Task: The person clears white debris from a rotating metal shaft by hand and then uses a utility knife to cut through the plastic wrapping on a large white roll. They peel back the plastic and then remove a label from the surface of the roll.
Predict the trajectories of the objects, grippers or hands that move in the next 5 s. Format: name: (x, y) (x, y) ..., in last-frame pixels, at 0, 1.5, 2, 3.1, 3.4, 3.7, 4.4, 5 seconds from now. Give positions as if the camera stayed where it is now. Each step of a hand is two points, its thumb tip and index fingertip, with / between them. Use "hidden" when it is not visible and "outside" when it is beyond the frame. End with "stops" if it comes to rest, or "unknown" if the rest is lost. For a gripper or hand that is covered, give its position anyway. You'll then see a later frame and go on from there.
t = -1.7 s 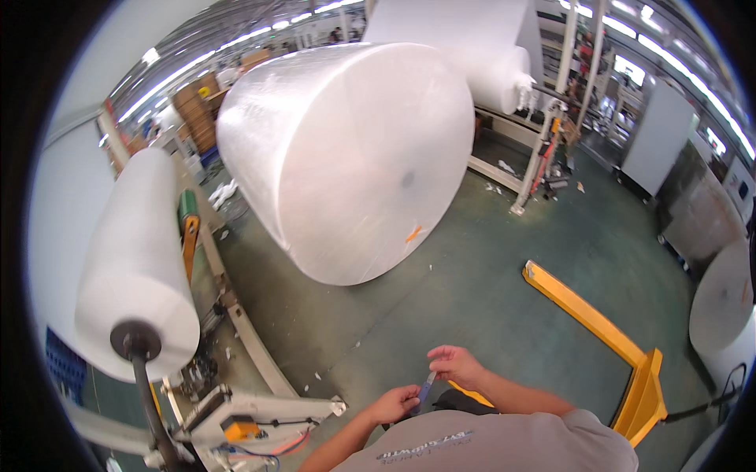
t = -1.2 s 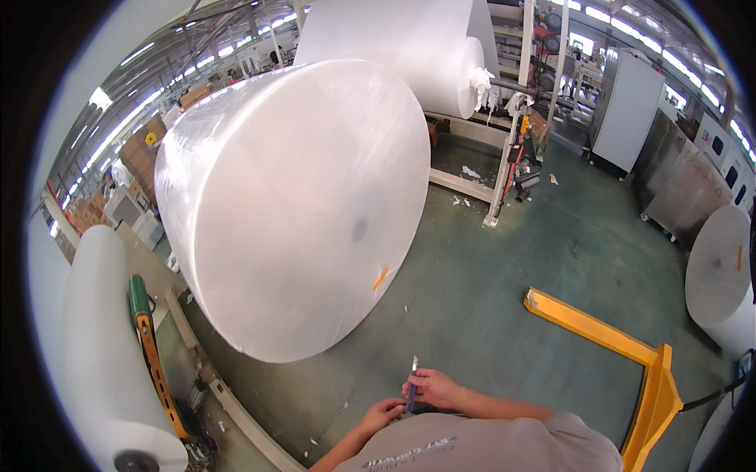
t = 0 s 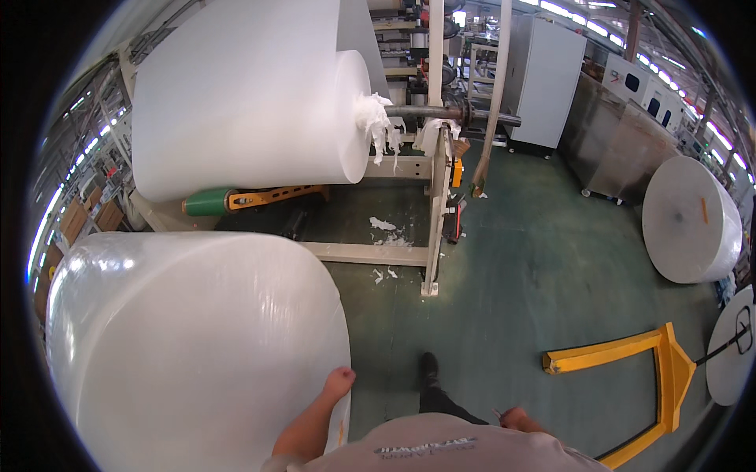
utility knife: (497, 413) (488, 302) hidden hidden hidden hidden hidden hidden
white paper scrap: hidden (373, 131) (380, 167) hidden hidden hidden hidden hidden
left hand: (353, 373)/(353, 376) (374, 129)/(375, 133) (389, 169)/(389, 175) (384, 137)/(380, 137) (380, 134)/(379, 138) (384, 135)/(388, 141) (380, 136)/(379, 136) (401, 139)/(394, 132)
right hand: (503, 427)/(506, 424) (485, 307)/(485, 310) (488, 338)/(490, 340) (478, 337)/(480, 343) (478, 312)/(479, 319) (490, 310)/(490, 317) (488, 315)/(491, 321) (497, 324)/(499, 327)

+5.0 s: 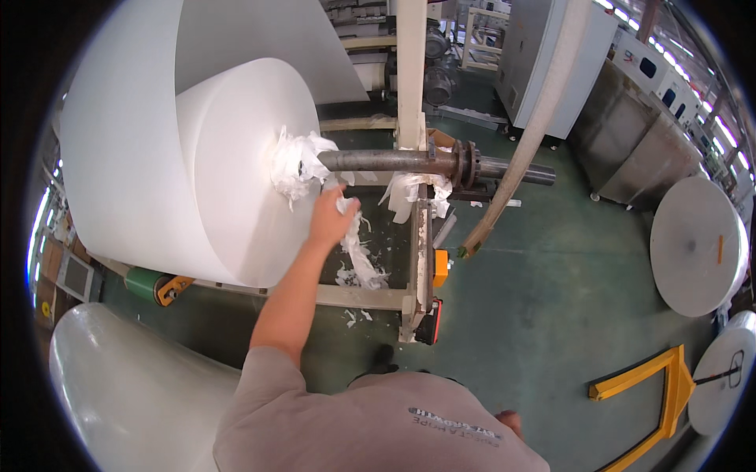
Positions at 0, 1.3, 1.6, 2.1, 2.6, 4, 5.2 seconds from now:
utility knife: hidden (488, 410) (478, 396) (485, 401) (491, 405) hidden (487, 409)
white paper scrap: hidden (329, 122) (382, 109) hidden hidden hidden hidden
white paper scrap: hidden hidden hidden (307, 153) (332, 156) hidden hidden
left hand: (355, 204)/(343, 188) (317, 123)/(320, 119) (363, 119)/(360, 110) (293, 144)/(295, 143) (320, 152)/(327, 149) (330, 181)/(334, 193) (297, 183)/(296, 180)
right hand: (494, 417)/(497, 416) (483, 414)/(482, 417) (476, 402)/(475, 404) (473, 430)/(474, 432) (485, 410)/(484, 412) (485, 426)/(488, 426) (481, 417)/(481, 420)

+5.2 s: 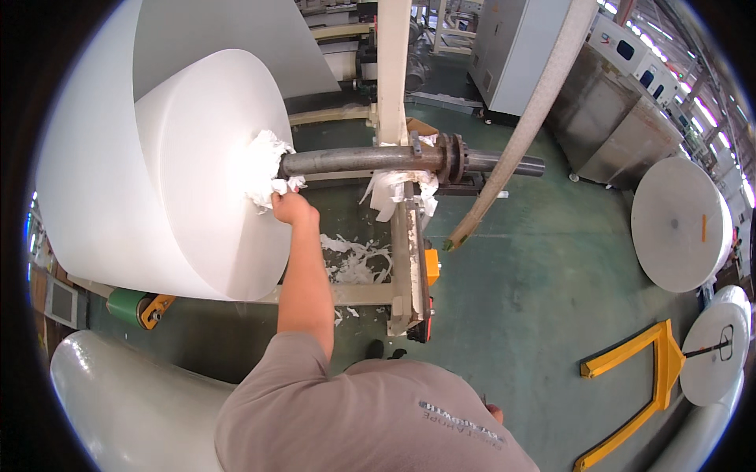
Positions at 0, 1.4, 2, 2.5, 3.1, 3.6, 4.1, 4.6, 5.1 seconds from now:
utility knife: (486, 401) (520, 391) (517, 396) hidden hidden (513, 352) (492, 386) (496, 405) (504, 373)
white paper scrap: hidden hidden hidden hidden hidden hidden hidden (292, 185) (304, 246)
left hand: (282, 182)/(280, 179) (294, 175)/(299, 182) (291, 180)/(294, 186) (286, 182)/(292, 189) (299, 188)/(302, 192) (289, 199)/(290, 196) (297, 184)/(301, 185) (299, 171)/(303, 182) (310, 237)/(312, 251)
right hand: (480, 409)/(480, 412) (515, 396)/(514, 397) (510, 400)/(510, 400) (495, 400)/(495, 400) (509, 403)/(511, 398) (514, 364)/(515, 363) (493, 395)/(493, 395) (493, 415)/(495, 414) (505, 381)/(506, 381)

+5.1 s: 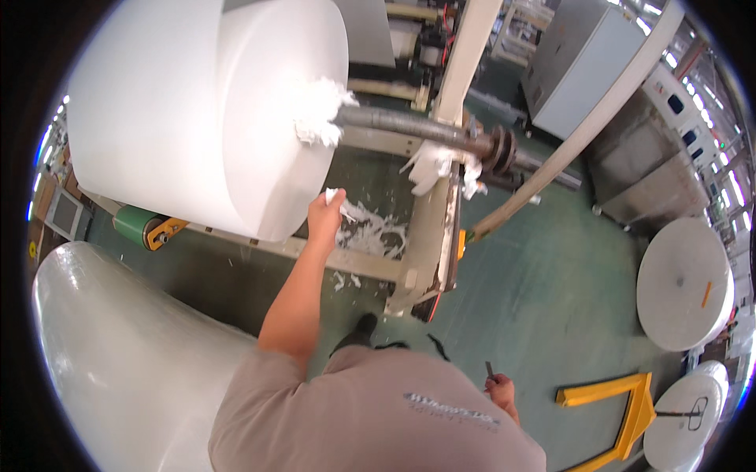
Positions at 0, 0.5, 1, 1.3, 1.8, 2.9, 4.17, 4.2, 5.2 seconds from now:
utility knife: (490, 372) (476, 373) (459, 398) (456, 396) (468, 382) (465, 377) (474, 380) (473, 380) (478, 367)
white paper scrap: hidden hidden hidden (367, 69) (385, 80) hidden hidden hidden hidden
left hand: (343, 191)/(340, 205) (373, 115)/(373, 112) (349, 100)/(349, 99) (348, 77)/(344, 79) (361, 88)/(362, 91) (325, 106)/(333, 95) (335, 96)/(333, 92) (339, 97)/(336, 93) (330, 407)/(327, 409)
right hand: (490, 380)/(490, 381) (473, 381)/(472, 382) (455, 407)/(454, 406) (452, 405)/(451, 406) (464, 390)/(464, 391) (463, 385)/(463, 386) (471, 386)/(469, 386) (472, 386)/(470, 385) (479, 372)/(478, 373)

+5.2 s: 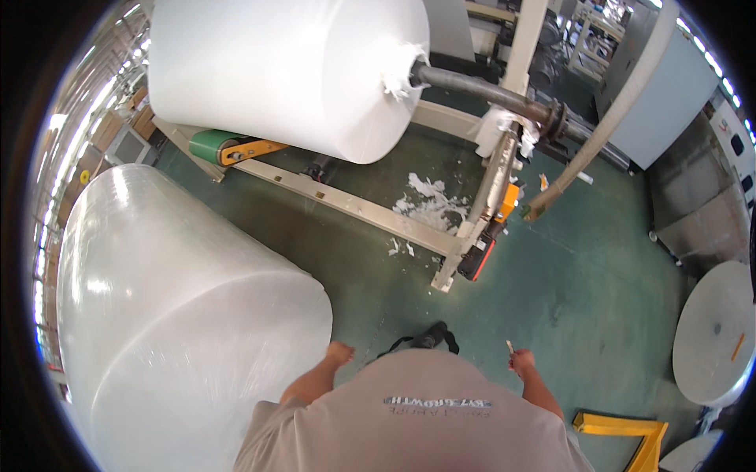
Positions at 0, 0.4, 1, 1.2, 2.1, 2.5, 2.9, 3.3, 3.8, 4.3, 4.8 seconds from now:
utility knife: (510, 349) (481, 362) (391, 305) (355, 298) (350, 275) (300, 344) (276, 406) (261, 429) outside outside outside
left hand: (354, 353)/(350, 356) (366, 381)/(367, 379) outside outside outside outside outside outside outside outside outside
right hand: (510, 354)/(509, 356) (483, 365)/(485, 368) (396, 309)/(398, 312) (360, 300)/(360, 303) (346, 281)/(345, 281) (303, 351)/(300, 354) (277, 409)/(275, 413) (265, 432)/(263, 433) outside outside outside

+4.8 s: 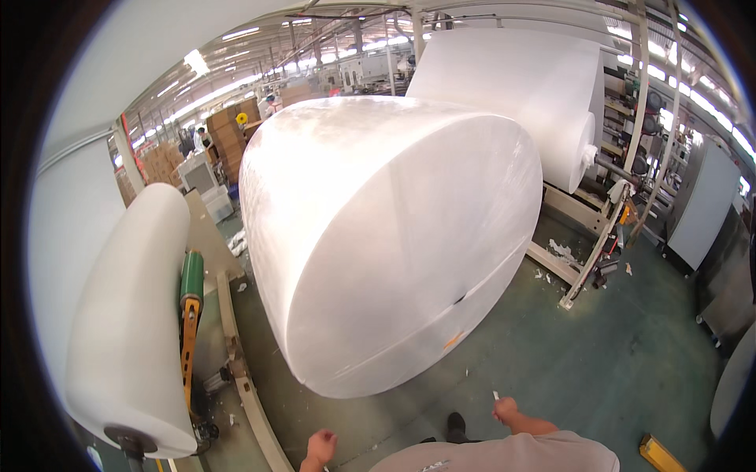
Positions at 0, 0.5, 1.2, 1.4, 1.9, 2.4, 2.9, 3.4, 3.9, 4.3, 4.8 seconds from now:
utility knife: (496, 398) (483, 148) (475, 151) (470, 227) (456, 313) (461, 384) (443, 357) (450, 342) (456, 315) (481, 342) (492, 330)
clear plastic roll wrapping: (396, 242) (396, 242) (396, 242) (396, 242) (396, 242) (396, 242) (396, 242) (396, 242) (396, 242) (396, 242) (374, 255)
left hand: (338, 437)/(334, 435) (370, 264)/(372, 237) (373, 262)/(368, 239) (371, 260)/(362, 235) (367, 246)/(371, 216) (425, 243)/(445, 214) (434, 237)/(456, 217) (408, 245)/(428, 220) (416, 261)/(424, 237) (442, 282)/(449, 266) (452, 301)/(451, 296)
right hand: (498, 396)/(498, 401) (486, 159)/(486, 167) (479, 167)/(482, 171) (473, 239)/(476, 242) (461, 325)/(462, 323) (462, 387)/(462, 391) (444, 361)/(443, 365) (450, 344)/(450, 346) (459, 316)/(455, 319) (483, 348)/(485, 355) (498, 335)/(498, 339)

